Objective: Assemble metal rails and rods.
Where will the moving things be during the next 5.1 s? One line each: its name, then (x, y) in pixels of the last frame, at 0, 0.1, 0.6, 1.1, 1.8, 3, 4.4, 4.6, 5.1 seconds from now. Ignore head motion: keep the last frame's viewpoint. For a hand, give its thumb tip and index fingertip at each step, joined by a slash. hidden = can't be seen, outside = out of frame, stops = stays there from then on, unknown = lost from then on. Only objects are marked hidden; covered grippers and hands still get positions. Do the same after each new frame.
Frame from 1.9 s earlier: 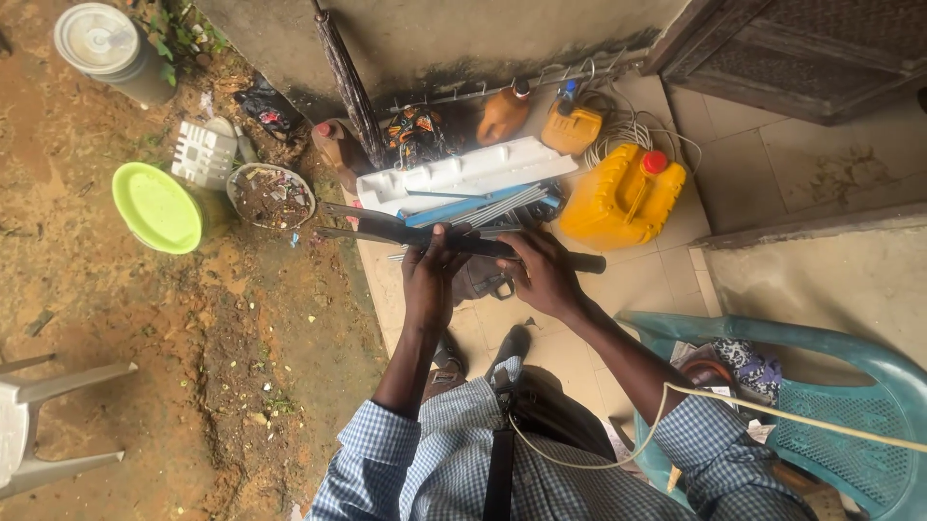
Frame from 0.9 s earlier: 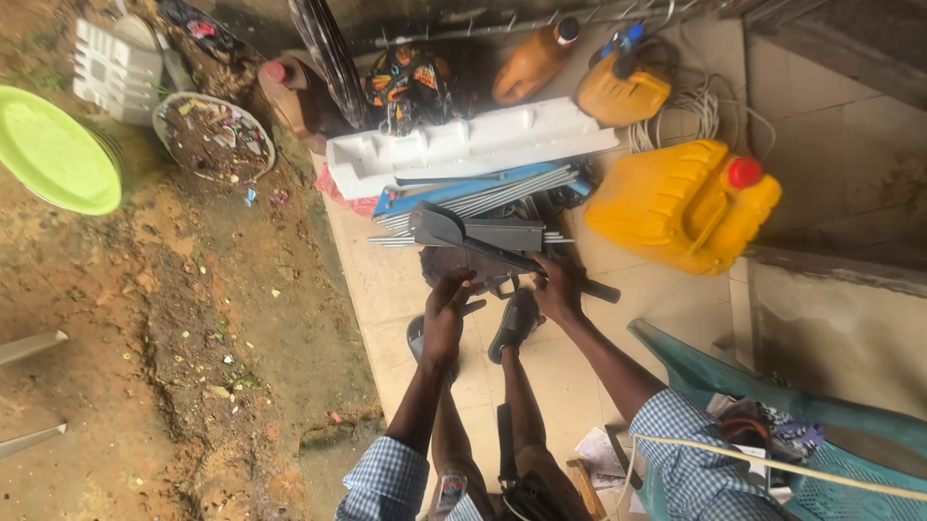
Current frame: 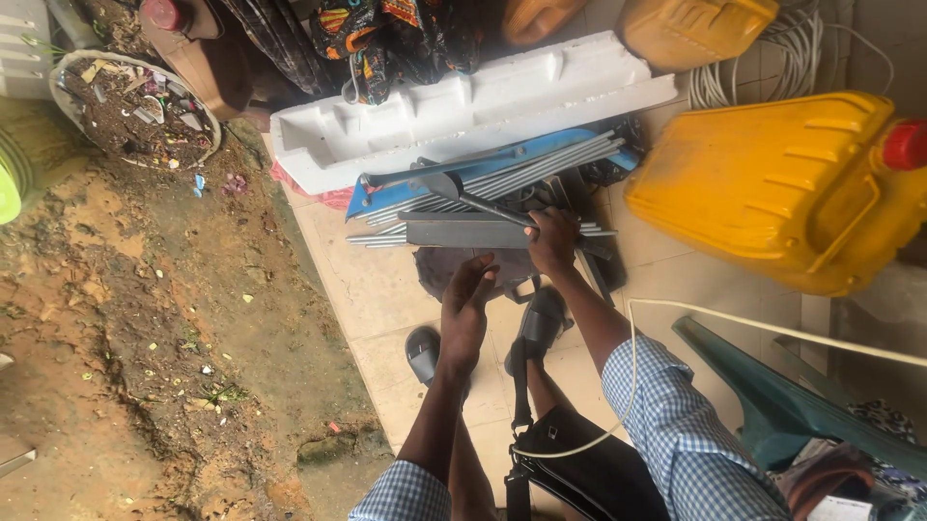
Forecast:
black metal pole with bracket end: (507, 216) (508, 211) (500, 211) (495, 208) (497, 240) stops
left hand: (491, 274)/(492, 257) (489, 270)/(489, 254) (494, 252)/(495, 237) (485, 251)/(485, 239) (491, 280)/(496, 270) outside outside outside outside
right hand: (528, 228)/(529, 212) (524, 223)/(525, 208) (518, 225)/(517, 208) (512, 224)/(514, 196) (561, 275)/(568, 242) outside outside outside outside

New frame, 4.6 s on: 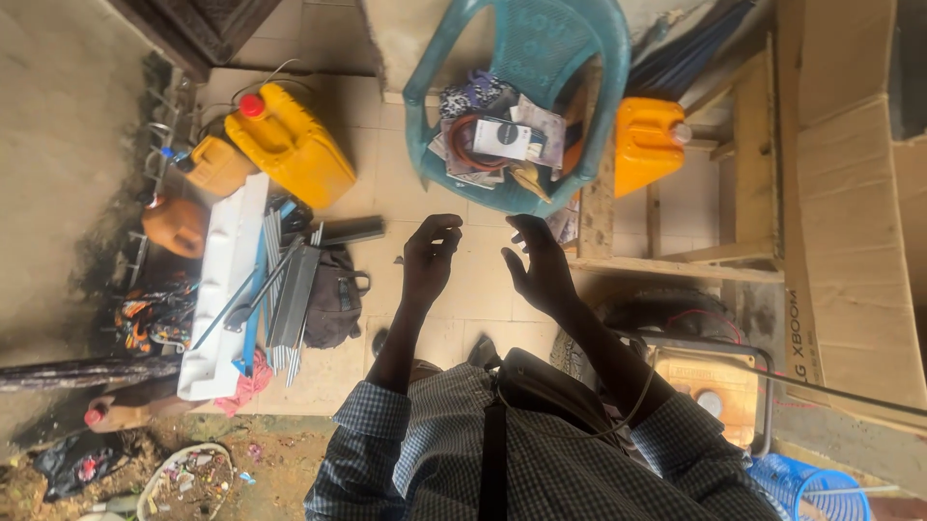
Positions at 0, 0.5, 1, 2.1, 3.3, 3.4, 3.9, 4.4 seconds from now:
left hand: (456, 233)/(458, 223) (523, 207)/(526, 200) (536, 202)/(540, 197) (607, 196)/(615, 191) (812, 121)/(811, 122) (815, 116)/(816, 116) (852, 94)/(852, 95) outside
right hand: (506, 253)/(509, 219) (566, 246)/(579, 214) (564, 247)/(586, 218) (619, 237)/(653, 214) (815, 172)/(848, 159) (828, 165)/(865, 150) (906, 132)/outside outside

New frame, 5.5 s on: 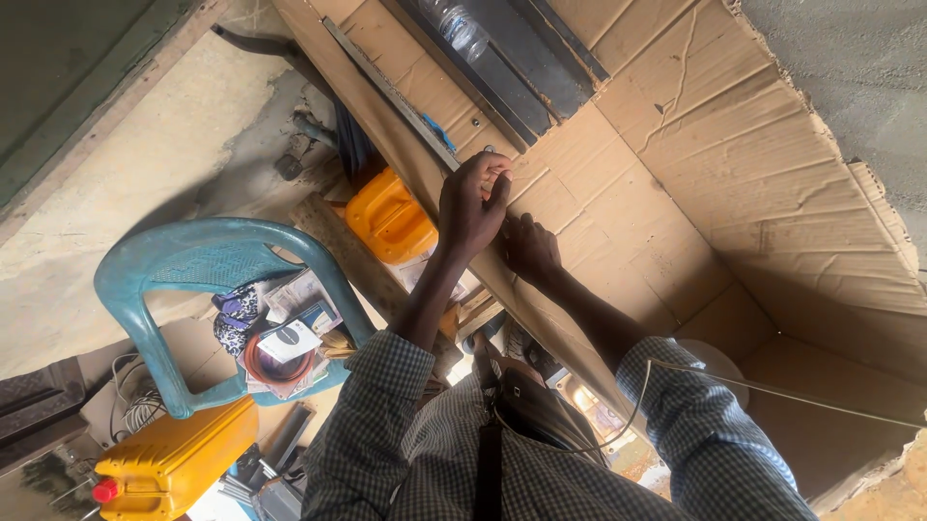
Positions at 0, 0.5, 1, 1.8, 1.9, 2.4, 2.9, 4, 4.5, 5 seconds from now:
long grey wooden slat with nails: (504, 226) (503, 226) (518, 219) (544, 209) (548, 210) (586, 229) (595, 220) (450, 315) (355, 410) (249, 476)
left hand: (509, 173)/(509, 166) (509, 173)/(510, 170) (512, 175)/(512, 169) (526, 167)/(529, 164) (527, 167)/(531, 165) (537, 166)/(532, 174) (552, 182)/(527, 178) (434, 322)/(431, 291) (323, 431)/(340, 385) (205, 501)/(224, 464)
right hand: (505, 240)/(505, 226) (511, 238)/(509, 231) (532, 230)/(530, 225) (559, 226)/(562, 224) (564, 229)/(568, 227) (607, 251)/(605, 246) (634, 263)/(638, 258) (547, 337)/(550, 327) (461, 408)/(462, 397) (358, 445)/(343, 431)

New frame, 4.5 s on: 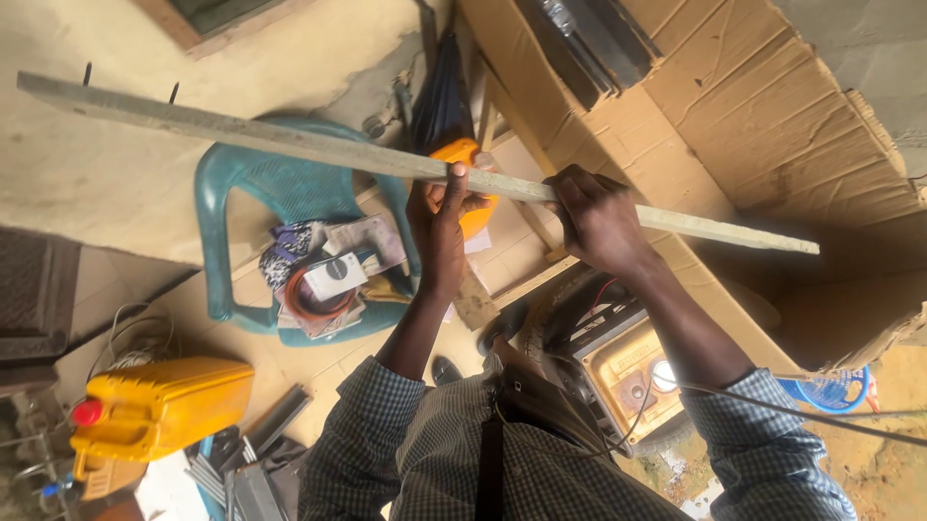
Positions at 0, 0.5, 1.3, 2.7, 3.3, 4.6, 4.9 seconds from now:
long grey wooden slat with nails: (471, 179) (374, 218) (306, 310) outside outside outside outside
left hand: (456, 169)/(461, 160) (346, 216)/(353, 208) (259, 333)/(282, 318) outside outside outside outside
right hand: (550, 205)/(555, 192) (463, 219)/(458, 196) (395, 324)/(389, 320) (151, 515)/outside outside outside outside

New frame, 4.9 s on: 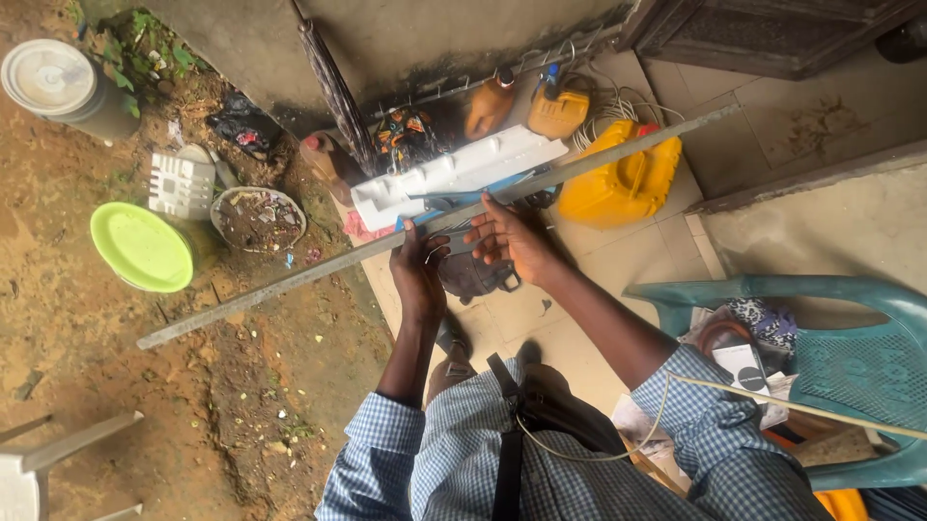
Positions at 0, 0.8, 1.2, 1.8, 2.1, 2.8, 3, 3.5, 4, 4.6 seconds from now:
long grey wooden slat with nails: (452, 219) (457, 196) (482, 176) (498, 171) (496, 175) (486, 185) (480, 189) (473, 186) (469, 202) (469, 202)
left hand: (405, 224)/(421, 223) (389, 173)/(409, 169) (389, 172)/(405, 176) (395, 155)/(413, 167) (404, 152)/(416, 162) (409, 147)/(421, 156) (409, 147)/(421, 158) (409, 151)/(420, 160) (407, 157)/(419, 164) (407, 193)/(417, 199)
right hand: (487, 196)/(478, 223) (448, 166)/(443, 175) (460, 150)/(456, 155) (469, 141)/(467, 147) (472, 143)/(471, 149) (470, 148)/(469, 155) (470, 153)/(467, 161) (462, 156)/(463, 160) (438, 171)/(439, 178) (440, 200)/(440, 204)

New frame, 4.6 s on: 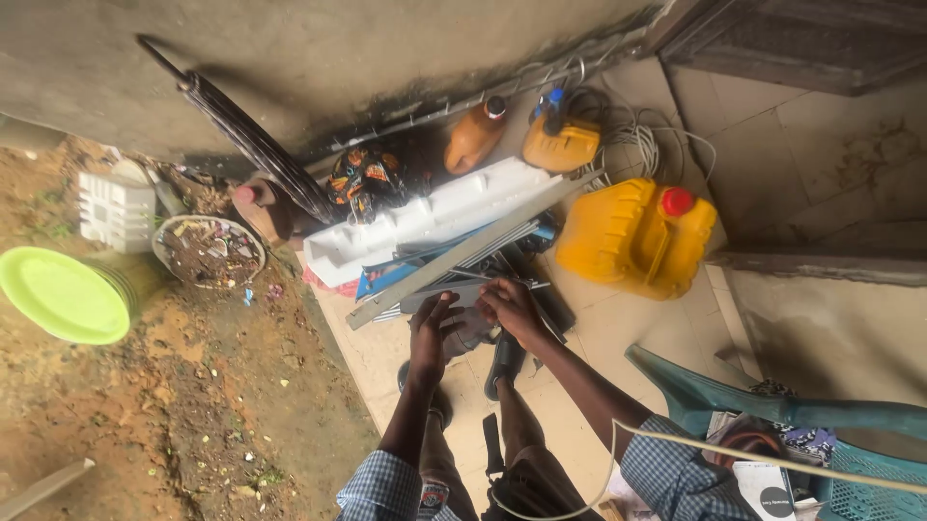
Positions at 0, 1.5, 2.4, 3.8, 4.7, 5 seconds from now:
left hand: (443, 297)/(454, 294) (817, 480)/(811, 465) outside outside outside outside
right hand: (481, 290)/(481, 292) outside outside outside outside outside

